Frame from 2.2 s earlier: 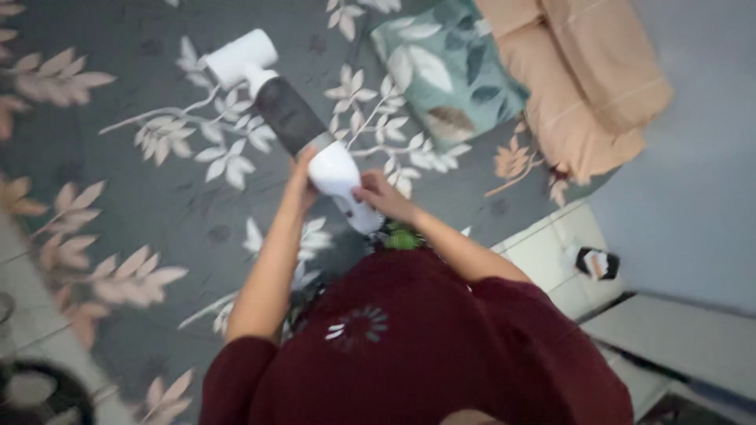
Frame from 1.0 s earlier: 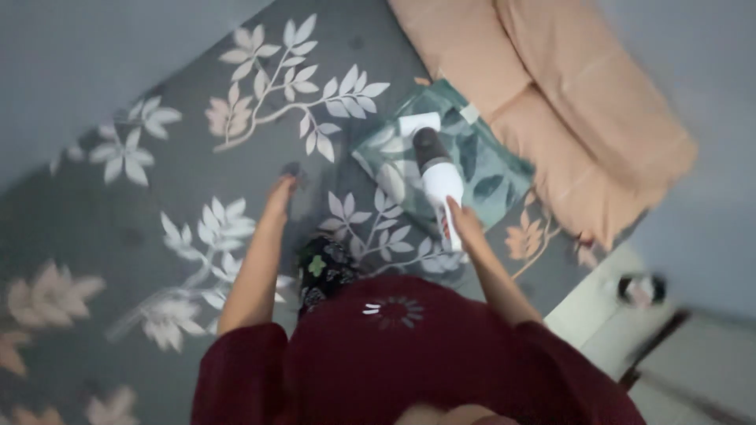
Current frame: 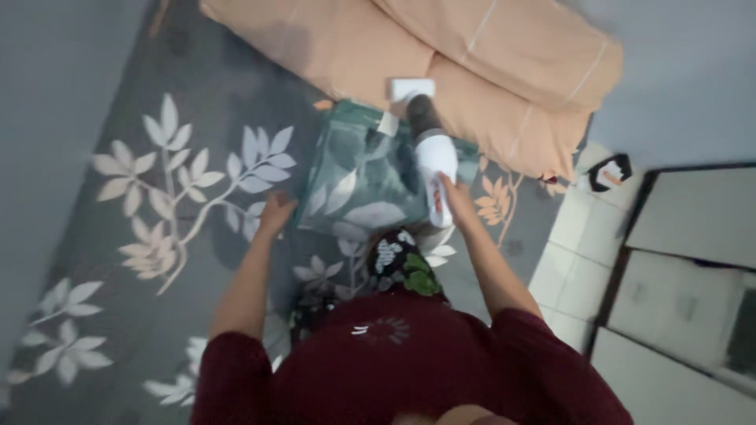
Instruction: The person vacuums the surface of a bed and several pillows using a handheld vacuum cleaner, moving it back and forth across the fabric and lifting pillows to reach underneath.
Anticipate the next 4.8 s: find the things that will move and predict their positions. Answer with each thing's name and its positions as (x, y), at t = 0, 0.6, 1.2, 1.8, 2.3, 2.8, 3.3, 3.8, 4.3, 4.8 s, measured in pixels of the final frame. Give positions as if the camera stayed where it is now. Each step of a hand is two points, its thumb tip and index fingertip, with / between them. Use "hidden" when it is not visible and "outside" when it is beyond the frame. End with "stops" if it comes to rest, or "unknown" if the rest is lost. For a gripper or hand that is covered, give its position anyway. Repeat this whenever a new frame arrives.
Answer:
white handheld vacuum cleaner: (431, 145) (418, 149) (414, 179) (362, 115) (337, 81) (427, 105) (432, 124) (382, 116) (305, 90) (335, 146)
folded green leaf-print blanket: (376, 169) (373, 170) (383, 167) (165, 134) (141, 392) (156, 378) stops
large peach pillow with white lines: (325, 41) (325, 41) (325, 41) (325, 41) (325, 41) (325, 41) (300, 11) (265, 103) (268, 110) (270, 112)
left hand: (300, 197)/(284, 187) (345, 198)/(321, 207) (355, 193)/(357, 195) (134, 209)/(144, 205) (153, 409)/(157, 391) (354, 111)/(341, 104) (350, 92)/(345, 91) (244, 187)/(241, 185) (282, 186)/(276, 189) (286, 187)/(288, 199)
right hand: (441, 176)/(436, 188) (432, 180)/(434, 193) (424, 221)/(414, 233) (390, 158)/(386, 173) (368, 107)/(361, 127) (446, 143)/(430, 153) (455, 158)/(443, 172) (414, 146)/(407, 163) (333, 109)/(333, 129) (364, 162)/(371, 184)

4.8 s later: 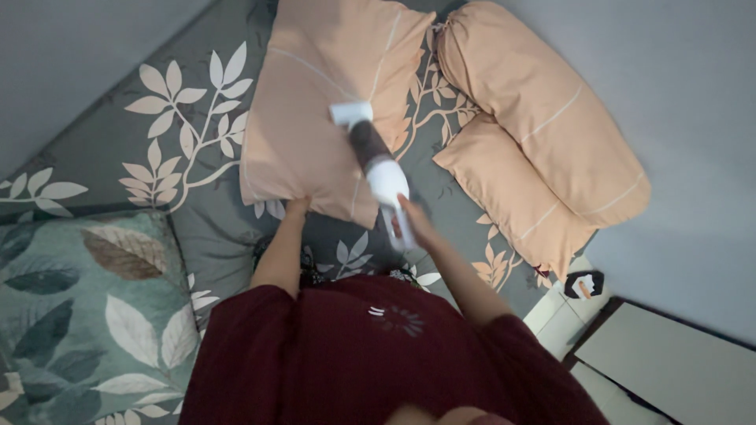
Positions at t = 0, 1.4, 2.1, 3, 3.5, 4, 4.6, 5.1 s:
white handheld vacuum cleaner: (380, 169) (244, 132) (374, 118) (288, 92) (425, 100) (311, 175) (433, 118) (363, 114)
large peach pillow with white lines: (328, 109) (240, 134) (233, 126) (255, 127) (256, 132) (252, 132) (245, 134) (245, 130)
left hand: (316, 184)/(311, 194) (230, 190)/(204, 166) (231, 195)/(206, 171) (245, 223)/(233, 194) (250, 219)/(234, 192) (238, 218)/(218, 225) (224, 226)/(224, 233) (218, 225)/(218, 236)
right hand: (401, 195)/(397, 216) (284, 149)/(304, 149) (404, 132)/(428, 136) (327, 103)/(350, 104) (458, 113)/(483, 126) (363, 184)/(368, 157) (471, 132)/(498, 132) (422, 127)/(448, 101)

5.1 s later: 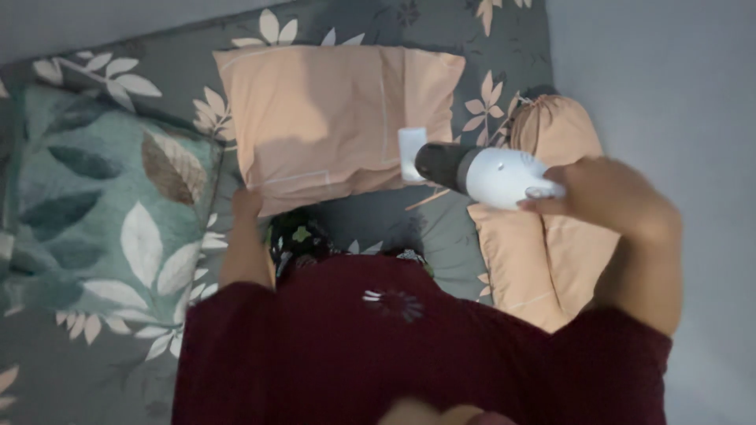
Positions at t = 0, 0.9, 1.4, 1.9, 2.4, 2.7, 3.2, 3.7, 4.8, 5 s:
white handheld vacuum cleaner: (475, 172) (428, 143) (522, 208) (597, 233) (533, 151) (447, 146) (485, 236) (418, 145) (428, 215) (458, 224)
large peach pillow with white lines: (340, 122) (351, 127) (366, 120) (516, 67) (409, 107) (407, 108) (409, 112) (408, 113) stops
left hand: (259, 184)/(252, 193) (288, 165)/(249, 139) (309, 98)/(309, 97) (561, 130)/(603, 75) (372, 195)/(371, 170) (357, 172)/(359, 145) (349, 178)/(351, 150) (341, 172)/(328, 170) (335, 164)/(323, 168) (333, 165)/(322, 167)
right hand: (526, 210)/(549, 197) (457, 166)/(473, 176) (549, 241)/(542, 256) (601, 280)/(575, 283) (533, 196)/(520, 204) (446, 180)/(441, 193) (498, 272)/(492, 280) (438, 189)/(444, 195) (456, 256)/(464, 244) (482, 263)/(493, 250)

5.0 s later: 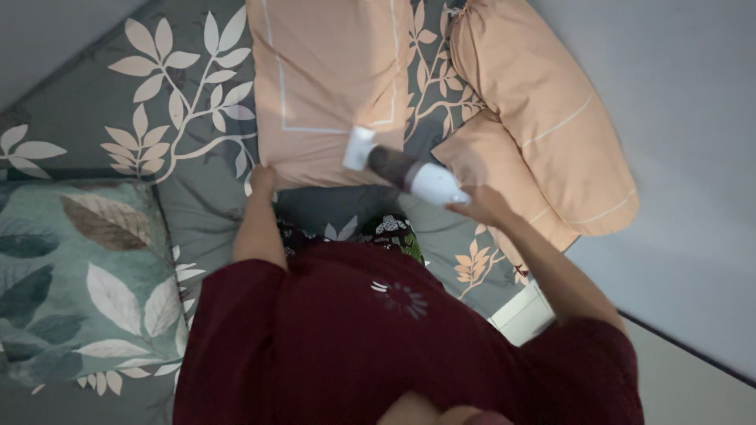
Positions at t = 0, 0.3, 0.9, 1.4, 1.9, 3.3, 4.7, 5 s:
white handheld vacuum cleaner: (416, 176) (483, 163) (364, 100) (491, 125) (418, 129) (439, 134) (425, 84) (476, 104)
large peach pillow with white lines: (333, 78) (334, 73) (332, 78) (332, 74) (332, 82) (340, 82) (338, 113) (335, 105)
left hand: (273, 157)/(265, 161) (277, 158)/(270, 164) (280, 177)/(277, 180) (292, 161)/(268, 158) (290, 162)/(276, 158) (323, 161)/(323, 159) (287, 93)/(277, 80) (281, 99)/(265, 87)
right hand: (450, 209)/(462, 190) (506, 198)/(518, 206) (387, 131)/(406, 137) (510, 160)/(511, 175) (436, 158)/(432, 173) (460, 173)/(454, 189) (454, 110)/(467, 125) (496, 136)/(498, 154)

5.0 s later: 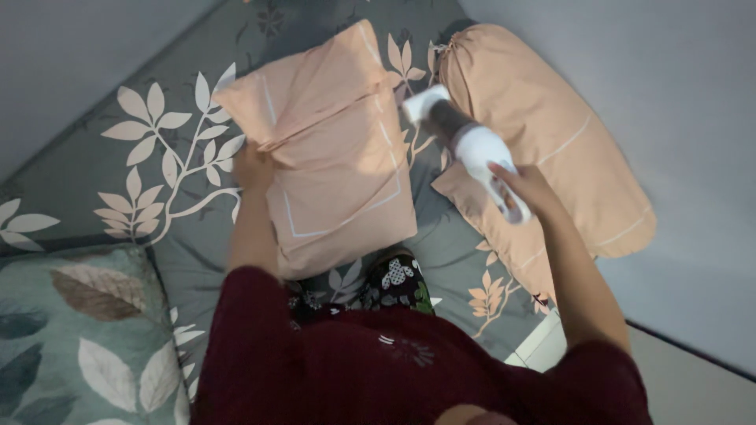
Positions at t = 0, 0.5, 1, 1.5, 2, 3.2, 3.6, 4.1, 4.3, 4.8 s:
white handheld vacuum cleaner: (470, 141) (419, 221) (487, 257) (472, 230) (550, 248) (575, 230) (486, 183) (272, 182) (323, 184) (431, 178)
large peach pillow with white lines: (328, 151) (320, 150) (310, 143) (121, 131) (125, 184) stops
peach bolster pillow: (549, 139) (549, 139) (549, 139) (549, 139) (549, 139) (408, 122) (257, 176) (266, 168) (269, 168) (275, 170)
left hand: (273, 150)/(257, 141) (281, 152)/(269, 158) (266, 126)/(247, 119) (220, 183)/(178, 157) (442, 128)/(418, 102) (300, 112)/(290, 101) (169, 203)/(137, 211) (164, 182)/(146, 162) (167, 182)/(152, 162) (159, 183)/(141, 160)
right hand: (495, 171)/(500, 188) (446, 254)/(448, 265) (515, 291)/(512, 306) (493, 271)/(484, 282) (553, 298)/(540, 308) (601, 277)/(595, 287) (521, 233)/(529, 238) (327, 196)/(344, 198) (370, 203)/(383, 200) (468, 198)/(476, 199)

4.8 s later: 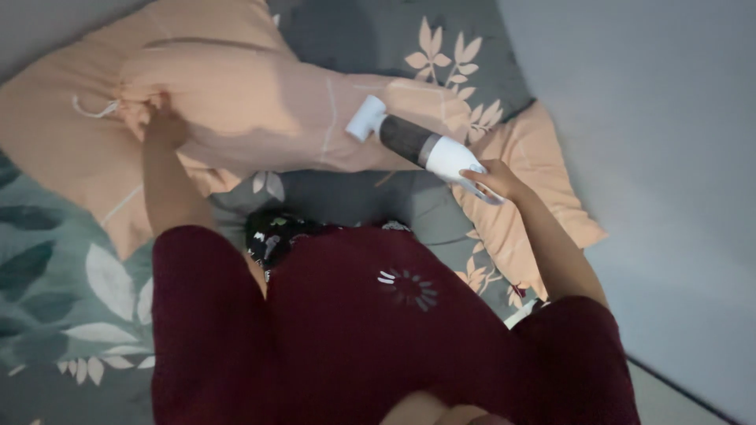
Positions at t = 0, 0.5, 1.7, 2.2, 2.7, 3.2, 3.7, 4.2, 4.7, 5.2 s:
white handheld vacuum cleaner: (433, 151) (516, 166) (369, 129) (505, 166) (562, 202) (616, 172) (416, 136) (398, 134) (520, 109) (361, 156)
peach bolster pillow: (293, 116) (287, 115) (299, 133) (294, 137) (332, 122) (446, 59) (318, 117) (325, 114) (312, 118) (325, 112)
left hand: (179, 111)/(164, 87) (175, 112)/(154, 88) (190, 147)/(169, 125) (185, 146)/(164, 134) (237, 63)/(231, 57) (300, 14)/(312, 4) (209, 154)/(186, 146) (227, 156)/(192, 144) (178, 158)/(162, 150) (214, 137)/(181, 124)
right hand: (464, 174)/(471, 177) (545, 189)/(555, 195) (410, 144)/(422, 153) (539, 183)/(544, 199) (588, 242)/(576, 249) (618, 226)/(589, 230) (459, 170)/(462, 174) (438, 154)/(446, 140) (553, 130)/(573, 139) (420, 174)/(422, 151)

